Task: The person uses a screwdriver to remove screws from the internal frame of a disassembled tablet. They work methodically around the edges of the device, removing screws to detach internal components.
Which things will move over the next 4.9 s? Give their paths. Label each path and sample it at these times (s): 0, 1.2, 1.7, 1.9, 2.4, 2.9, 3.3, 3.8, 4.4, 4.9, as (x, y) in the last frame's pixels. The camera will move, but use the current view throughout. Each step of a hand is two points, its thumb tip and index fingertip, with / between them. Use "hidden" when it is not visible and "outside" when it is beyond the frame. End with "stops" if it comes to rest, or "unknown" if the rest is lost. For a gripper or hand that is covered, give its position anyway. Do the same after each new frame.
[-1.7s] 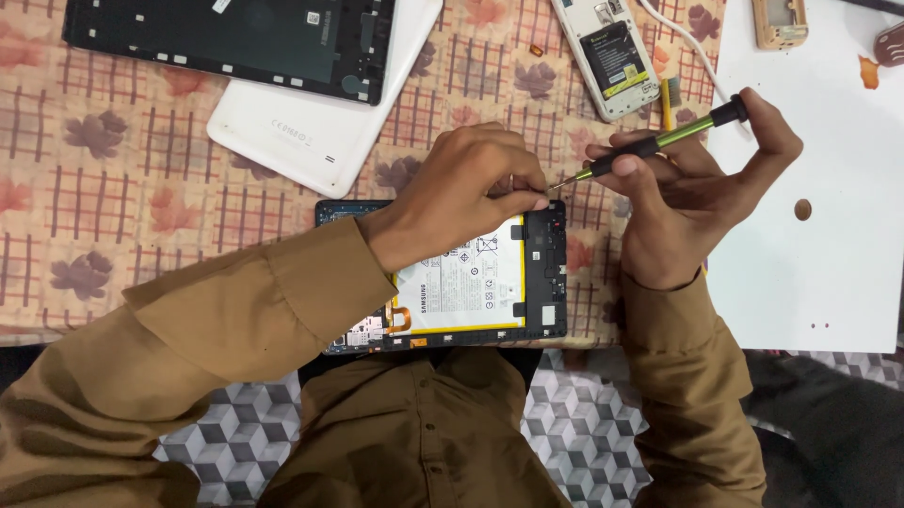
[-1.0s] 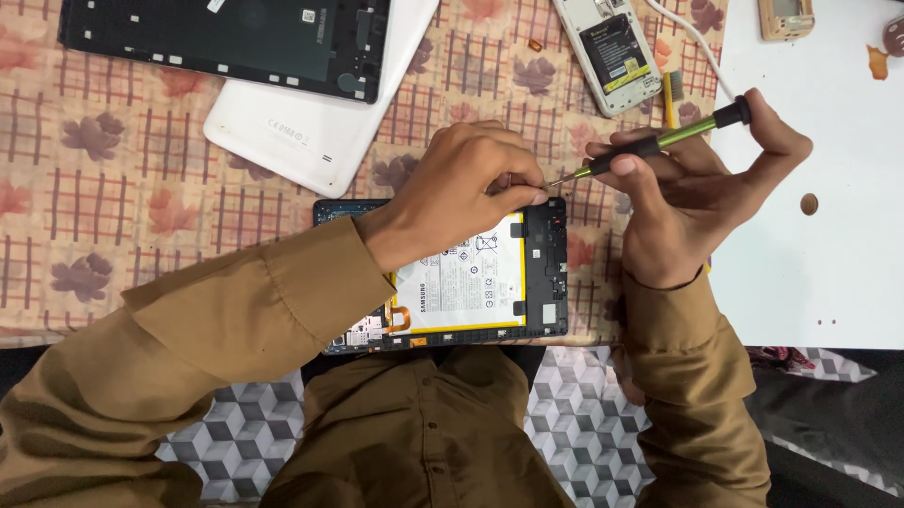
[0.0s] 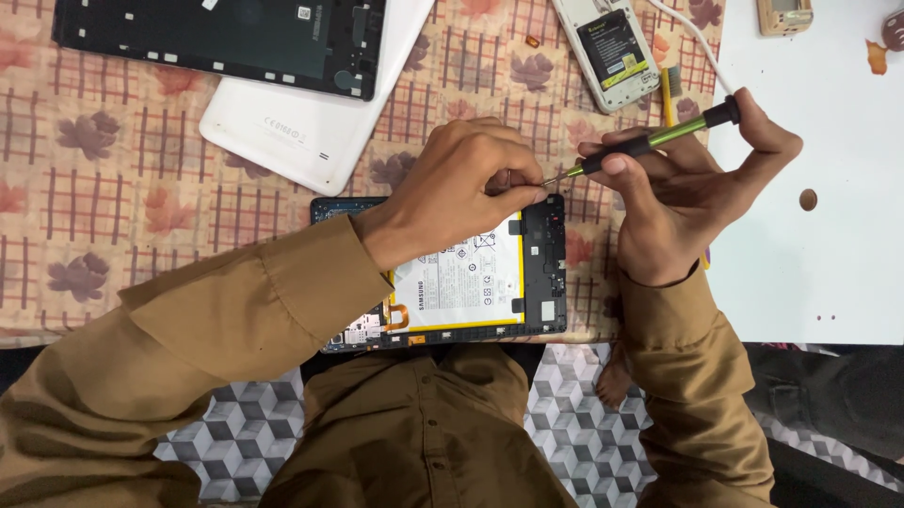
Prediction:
green and black screwdriver: (644, 144) (620, 331) (609, 347) (597, 371) (590, 358) (603, 352) (608, 338) (604, 332) (593, 350) (592, 342)
left hand: (539, 197)/(535, 187) (528, 258)/(549, 187) stops
right hand: (615, 152)/(737, 115) (595, 330)/(688, 343) (587, 359)/(636, 339) (572, 358)/(591, 339) (569, 350)/(638, 369) (567, 348)/(647, 370) (591, 347)/(618, 312) (578, 348)/(662, 337) (575, 354)/(637, 350) (586, 365)/(635, 349)

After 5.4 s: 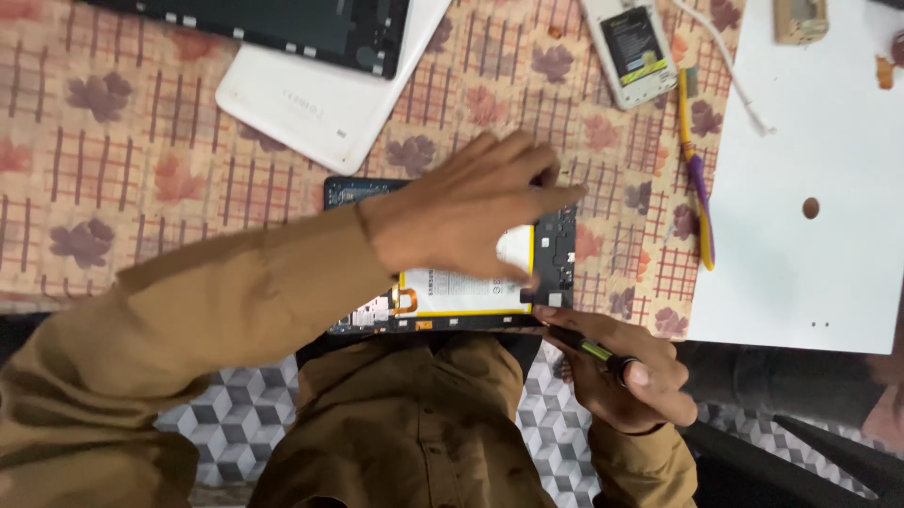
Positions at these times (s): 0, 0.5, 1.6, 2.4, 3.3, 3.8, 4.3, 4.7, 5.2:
green and black screwdriver: (590, 349) (582, 294) (612, 282) (590, 289) (598, 267) (593, 271) (585, 290) (590, 281) (592, 276)
opened tablet with exposed battery: (449, 255) (431, 233) (457, 199) (436, 207) (442, 200) (439, 204) stops
left hand: (529, 294)/(587, 182) (454, 318)/(596, 186) (469, 288)/(609, 167) (459, 296)/(591, 164) (468, 287)/(581, 171) (485, 288)/(582, 160) (493, 250)/(576, 145) (505, 246)/(572, 146) (511, 232)/(574, 144)
right hand: (550, 333)/(639, 346) (548, 313)/(632, 297) (570, 288)/(671, 280) (549, 293)/(637, 296) (546, 281)/(650, 262) (558, 290)/(639, 270) (554, 297)/(636, 287) (559, 296)/(653, 285) (566, 287)/(647, 268)

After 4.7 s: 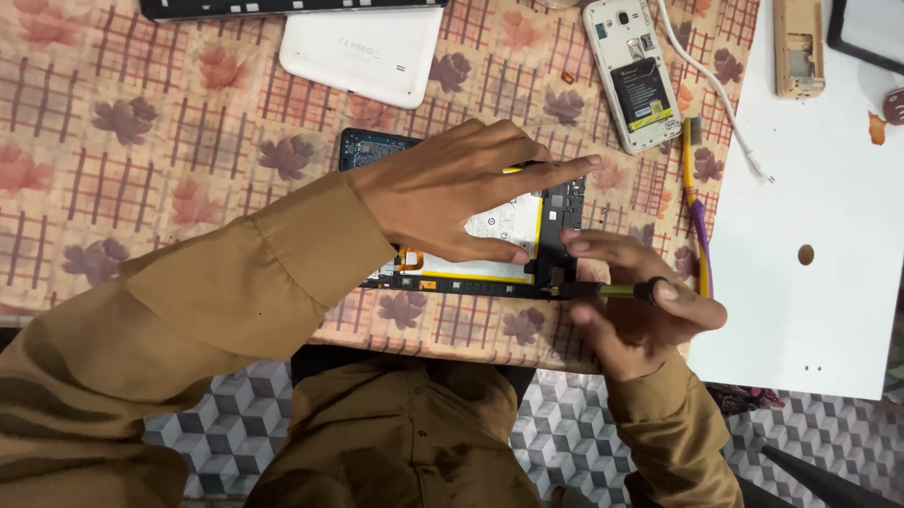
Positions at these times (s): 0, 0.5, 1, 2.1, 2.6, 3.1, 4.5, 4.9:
green and black screwdriver: (602, 291) (603, 286) (607, 287) (653, 270) (718, 219) (700, 209) (683, 202) (687, 200)
left hand: (516, 261)/(584, 164) (523, 246)/(587, 161) (531, 240)/(587, 163) (533, 237)/(585, 162) (530, 243)/(583, 165) (526, 243)/(584, 168) (547, 239)/(569, 201) (551, 240)/(557, 215)
right hand: (570, 308)/(665, 291) (577, 300)/(659, 274) (567, 296)/(672, 285) (609, 270)/(718, 259) (670, 212)/(807, 208) (671, 205)/(785, 196) (647, 201)/(779, 190) (647, 198)/(781, 186)

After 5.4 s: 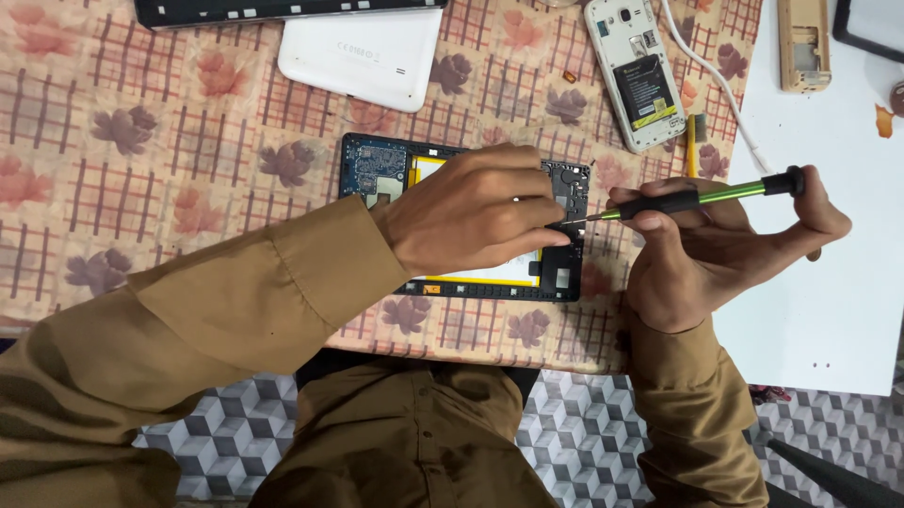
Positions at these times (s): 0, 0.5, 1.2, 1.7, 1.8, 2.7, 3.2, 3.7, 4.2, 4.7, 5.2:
green and black screwdriver: (684, 202) (686, 201) (693, 204) (691, 206) (689, 206) (682, 205) (682, 209) (644, 232) (654, 236) (670, 220) (672, 215)
left hand: (558, 247)/(550, 219) (557, 240)/(544, 225) (559, 238)/(540, 228) (559, 238)/(541, 228) (559, 237)/(542, 228) (557, 238)/(548, 229) (552, 236)/(545, 205) (522, 203)/(529, 180) (532, 213)/(544, 193) (547, 249)/(554, 223) (551, 247)/(548, 231)
right hand: (648, 202)/(792, 187) (647, 204)/(795, 187) (645, 209)/(794, 194) (642, 211)/(794, 193) (640, 211)/(795, 193) (636, 207)/(781, 190) (639, 216)/(780, 197) (616, 234)/(728, 218) (625, 239)/(736, 229) (635, 226)/(769, 204) (635, 222)/(770, 200)

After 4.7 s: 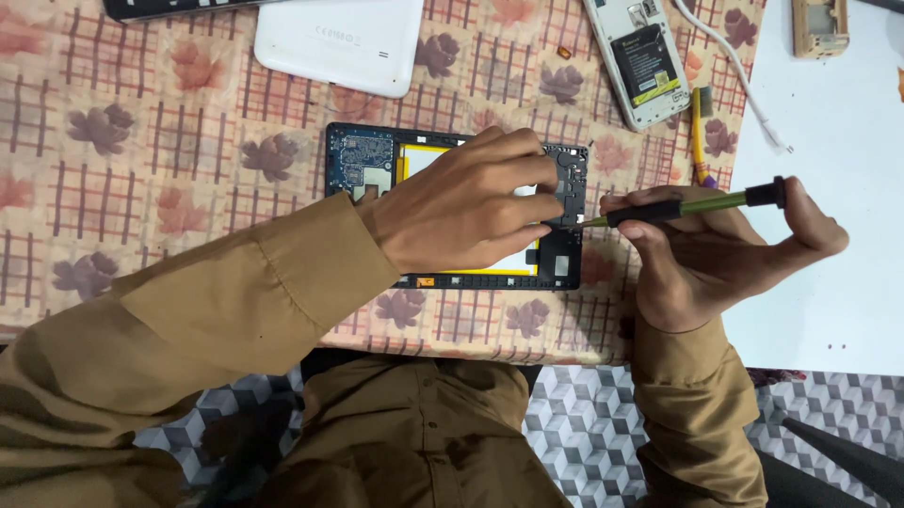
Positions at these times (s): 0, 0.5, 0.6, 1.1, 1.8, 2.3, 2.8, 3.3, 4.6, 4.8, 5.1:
green and black screwdriver: (672, 210) (674, 205) (674, 204) (677, 202) (700, 215) (707, 224) (702, 225) (697, 221) (640, 232) (637, 233) (629, 232)
left hand: (544, 241)/(551, 214) (548, 239)/(545, 222) (546, 240)/(543, 224) (546, 247)/(552, 214) (556, 234)/(564, 225) (560, 231)/(565, 222) (563, 233)/(563, 226) (562, 231)/(562, 223) (521, 293)/(547, 155) stops
right hand: (635, 216)/(778, 192) (635, 212)/(779, 189) (634, 212)/(780, 188) (639, 211)/(780, 190) (651, 217)/(811, 210) (657, 218)/(837, 227) (657, 215)/(846, 229) (651, 216)/(816, 216) (616, 230)/(735, 223) (609, 236)/(725, 226) (598, 238)/(713, 222)

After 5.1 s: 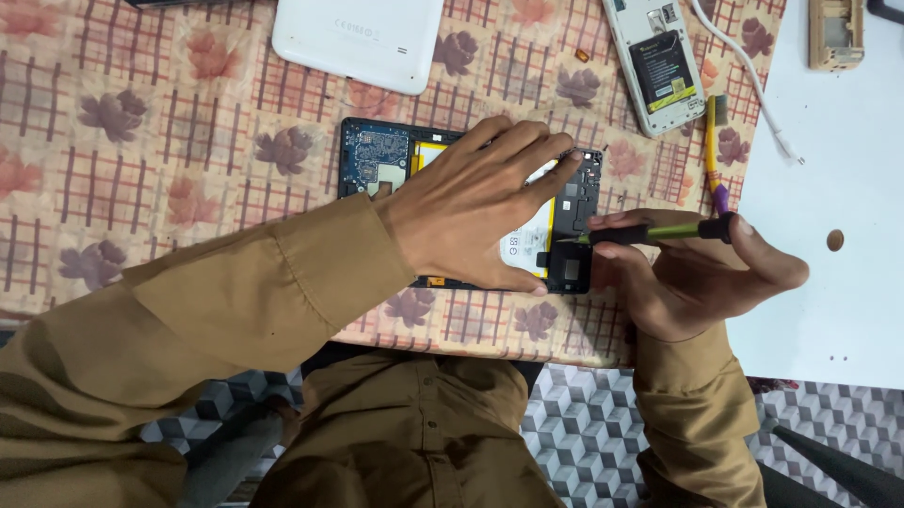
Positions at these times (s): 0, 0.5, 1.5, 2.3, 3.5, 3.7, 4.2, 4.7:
green and black screwdriver: (647, 233) (637, 240) stops
right hand: (613, 238)/(736, 225) (601, 249)/(706, 240) (605, 240)/(705, 244) (601, 236)/(703, 228) (605, 243)/(709, 242) (590, 254)/(693, 240) (591, 246)/(702, 230) (578, 248)/(697, 227)

